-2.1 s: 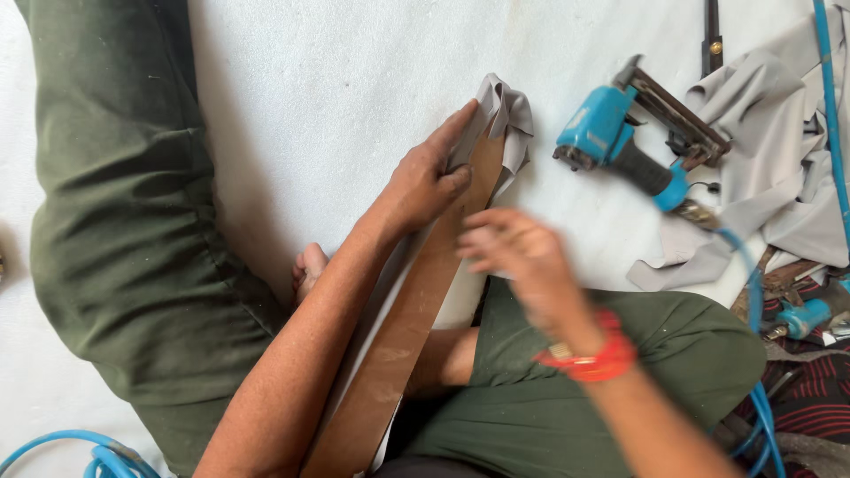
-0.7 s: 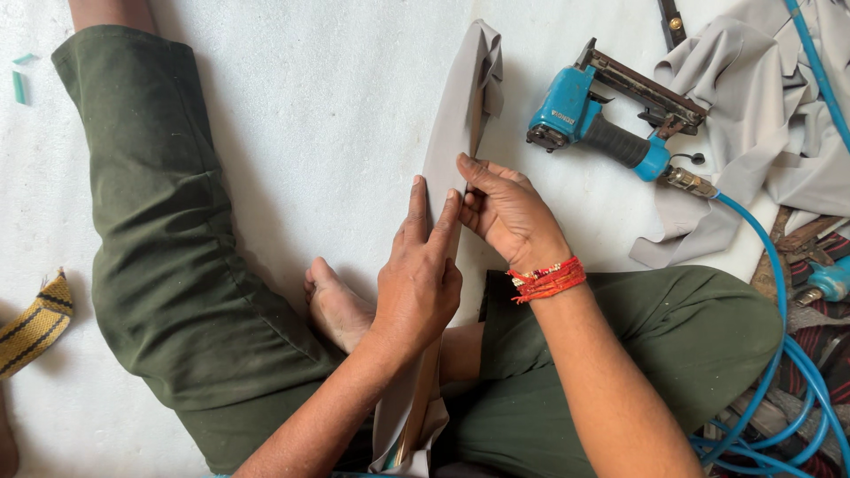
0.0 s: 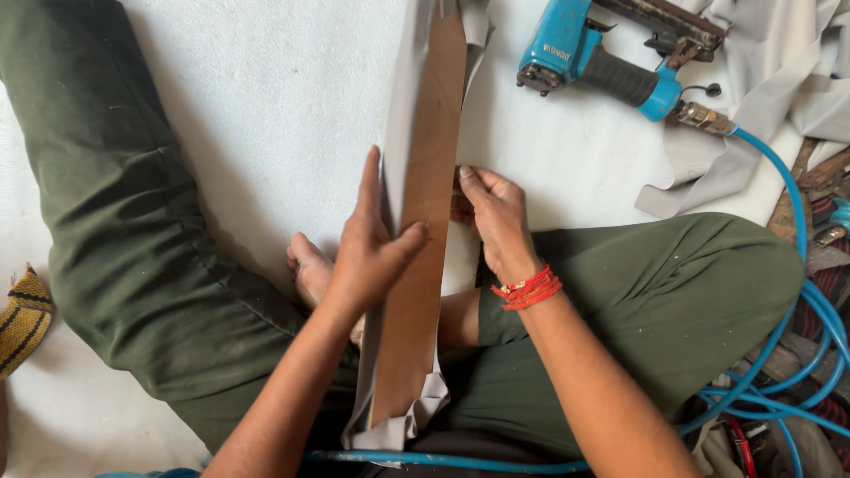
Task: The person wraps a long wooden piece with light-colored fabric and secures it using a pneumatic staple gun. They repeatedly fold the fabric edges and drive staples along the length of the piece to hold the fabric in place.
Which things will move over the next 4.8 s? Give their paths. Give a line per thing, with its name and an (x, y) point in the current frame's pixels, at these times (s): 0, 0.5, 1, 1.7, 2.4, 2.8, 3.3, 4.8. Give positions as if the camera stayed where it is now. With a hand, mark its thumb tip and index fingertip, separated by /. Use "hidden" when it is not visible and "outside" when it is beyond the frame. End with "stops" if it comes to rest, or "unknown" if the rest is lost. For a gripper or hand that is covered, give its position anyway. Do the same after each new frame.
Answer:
left hand: (422, 229)/(374, 149) (409, 223)/(388, 176) (415, 227)/(385, 172) (417, 229)/(382, 167) (432, 233)/(378, 166) (429, 235)/(388, 153) (442, 237)/(396, 161) (465, 221)/(434, 194)
right hand: (464, 168)/(448, 172) (454, 193)/(446, 185) (456, 194)/(447, 196) (458, 189)/(446, 192) (456, 190)/(459, 195) (454, 185)/(452, 189) (457, 185)/(455, 191) (450, 175)/(451, 182)

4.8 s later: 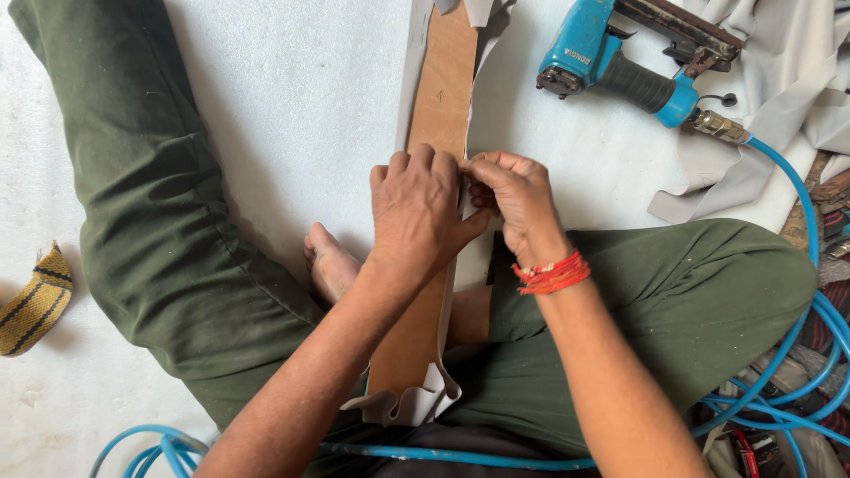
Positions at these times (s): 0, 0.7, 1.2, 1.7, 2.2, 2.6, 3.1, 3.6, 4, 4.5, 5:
long wooden piece wrapped in light grey fabric: (428, 199) (431, 197) (434, 185) (434, 176) (431, 182) (431, 185) (429, 192) (428, 194) (427, 197) stops
left hand: (481, 210)/(450, 182) (471, 179)/(450, 184) (469, 173)/(448, 183) (464, 168)/(442, 176) (451, 162)/(434, 176) (452, 159)/(433, 174) (475, 199)/(433, 209) (476, 195)/(438, 183) (479, 199)/(446, 203) (465, 238)/(425, 230) (447, 223)/(442, 213)
right hand: (467, 163)/(467, 171) (495, 147)/(464, 138) (482, 148)/(409, 147) (483, 151)/(402, 147) (474, 149)/(431, 178) (465, 145)/(439, 179) (463, 141)/(424, 165) (463, 144)/(421, 180) (464, 145)/(435, 191) (463, 145)/(421, 158) (451, 147)/(419, 189)

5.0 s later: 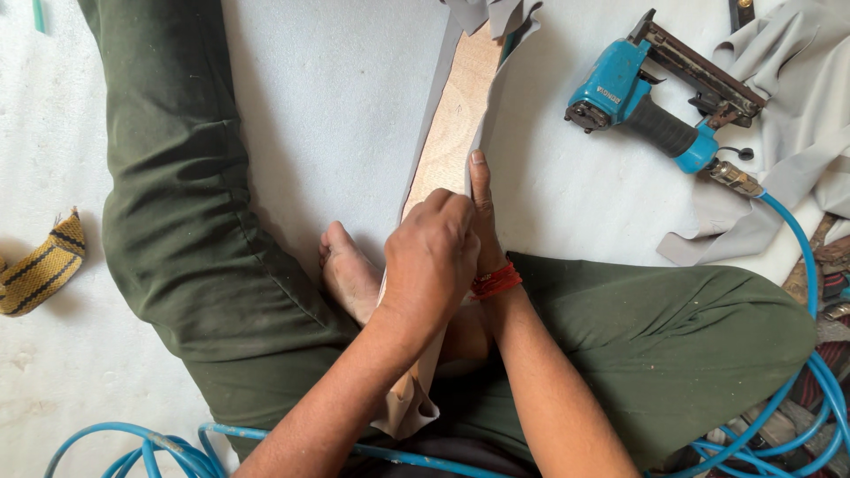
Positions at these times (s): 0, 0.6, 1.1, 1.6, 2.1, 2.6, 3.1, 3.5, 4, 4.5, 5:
blue pneumatic staple gun: (660, 100) (660, 100) (660, 100) (660, 100) (660, 100) (660, 100) (660, 100) (660, 100) (660, 100) (660, 100) (647, 80)
left hand: (464, 232)/(462, 222) (465, 190)/(451, 185) (487, 238)/(456, 208) (466, 221)/(462, 221) (466, 219)/(449, 216) (485, 214)/(470, 189) (480, 196)/(464, 201) (468, 187)/(451, 198) (452, 184)/(439, 201) (453, 186)/(439, 193) (460, 200)/(445, 191)
right hand: (476, 161)/(439, 197) (483, 160)/(427, 178) (490, 160)/(467, 205) (487, 155)/(440, 163) (455, 182)/(461, 186) (490, 184)/(494, 152) (484, 181)/(495, 146) (484, 151)/(435, 159) (483, 156)/(452, 155) (482, 177)/(493, 162) (640, 121)/(672, 61)

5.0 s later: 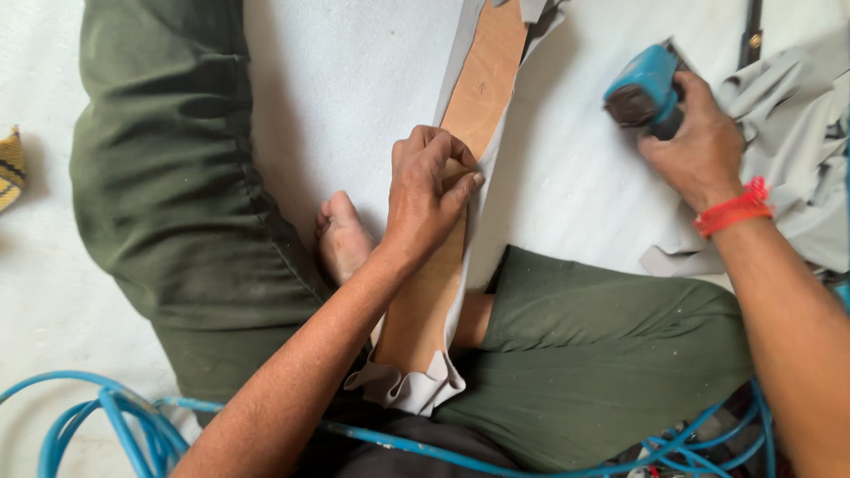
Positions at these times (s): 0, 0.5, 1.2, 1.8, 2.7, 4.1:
long wooden piece wrapped in light grey fabric: (454, 193) (454, 190) (456, 193) (461, 195) (464, 184) (497, 69)
blue pneumatic staple gun: (657, 96) (572, 195) (566, 181) (655, 154) (637, 136) (637, 136)
left hand: (478, 181)/(466, 169) (472, 176)/(466, 165) (458, 177)/(468, 168) (429, 181)/(388, 137) (459, 220)/(444, 131) unknown
right hand: (634, 135)/(673, 84) (560, 237)/(569, 216) (560, 227)/(559, 201) (584, 189)/(599, 145) (492, 118)/(487, 116) (484, 63)/(489, 67)

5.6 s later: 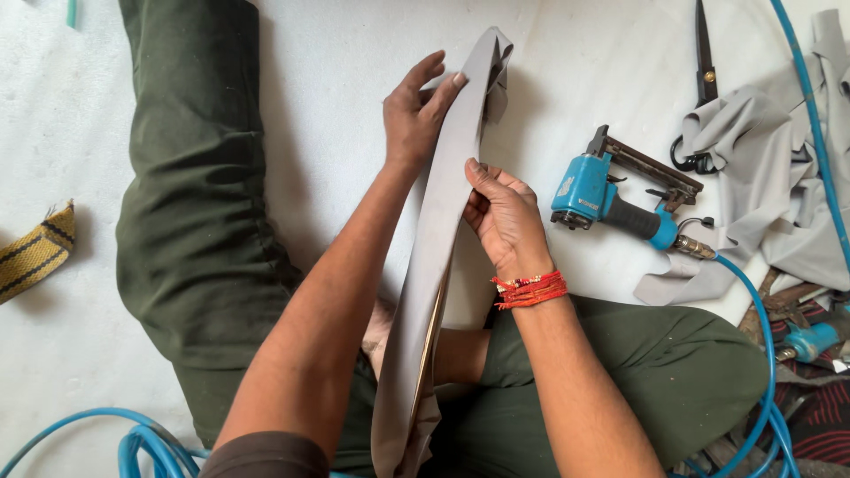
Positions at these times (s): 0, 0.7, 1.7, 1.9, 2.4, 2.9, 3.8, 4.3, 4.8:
long wooden piece wrapped in light grey fabric: (438, 246) (450, 248) (453, 255) (453, 252) (454, 255) (450, 253) (449, 254) (446, 262) (449, 265)
blue pneumatic staple gun: (624, 197) (624, 197) (624, 197) (624, 197) (624, 197) (624, 197) (624, 197) (624, 197) (636, 216)
left hand: (461, 74)/(436, 48) (490, 120)/(472, 79) (489, 177)/(475, 117) (484, 178)/(464, 120) (483, 193)/(475, 132) (484, 145)/(468, 96) (479, 174)/(474, 115) (459, 184)/(453, 128) (462, 195)/(447, 137)
right hand: (473, 161)/(471, 168) (489, 177)/(483, 182) (505, 176)/(495, 175) (499, 161)/(493, 162) (497, 170)/(491, 179) (492, 180)/(485, 185) (488, 185)/(477, 184) (470, 196)/(463, 188) (618, 265)/(651, 185)

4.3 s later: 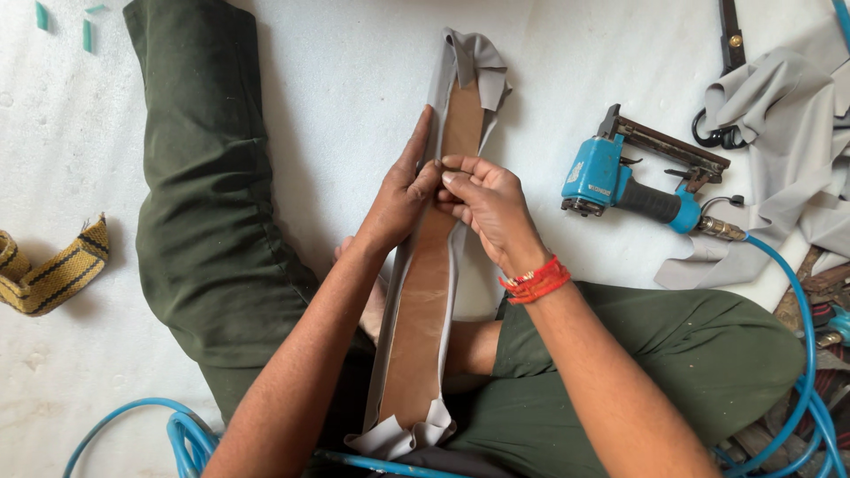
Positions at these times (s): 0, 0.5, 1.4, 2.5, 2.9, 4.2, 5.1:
long wooden piece wrapped in light grey fabric: (432, 243) (439, 246) (445, 246) (447, 247) (443, 251) (470, 227) (465, 214)
blue pneumatic staple gun: (640, 175) (630, 175) (510, 164) (522, 125) (512, 111) (583, 138) (583, 138)
left hand: (438, 164)/(425, 108) (442, 174)/(422, 118) (453, 178)/(427, 129) (454, 183)/(435, 136) (451, 186)/(434, 139) (481, 305)/(469, 233) (478, 307)/(469, 242)
right hand: (450, 175)/(443, 168) (616, 227)/(641, 140) (500, 200)/(507, 175) (513, 171)/(518, 139) (513, 160)/(512, 128) (482, 199)/(488, 210) (481, 199)/(484, 210)

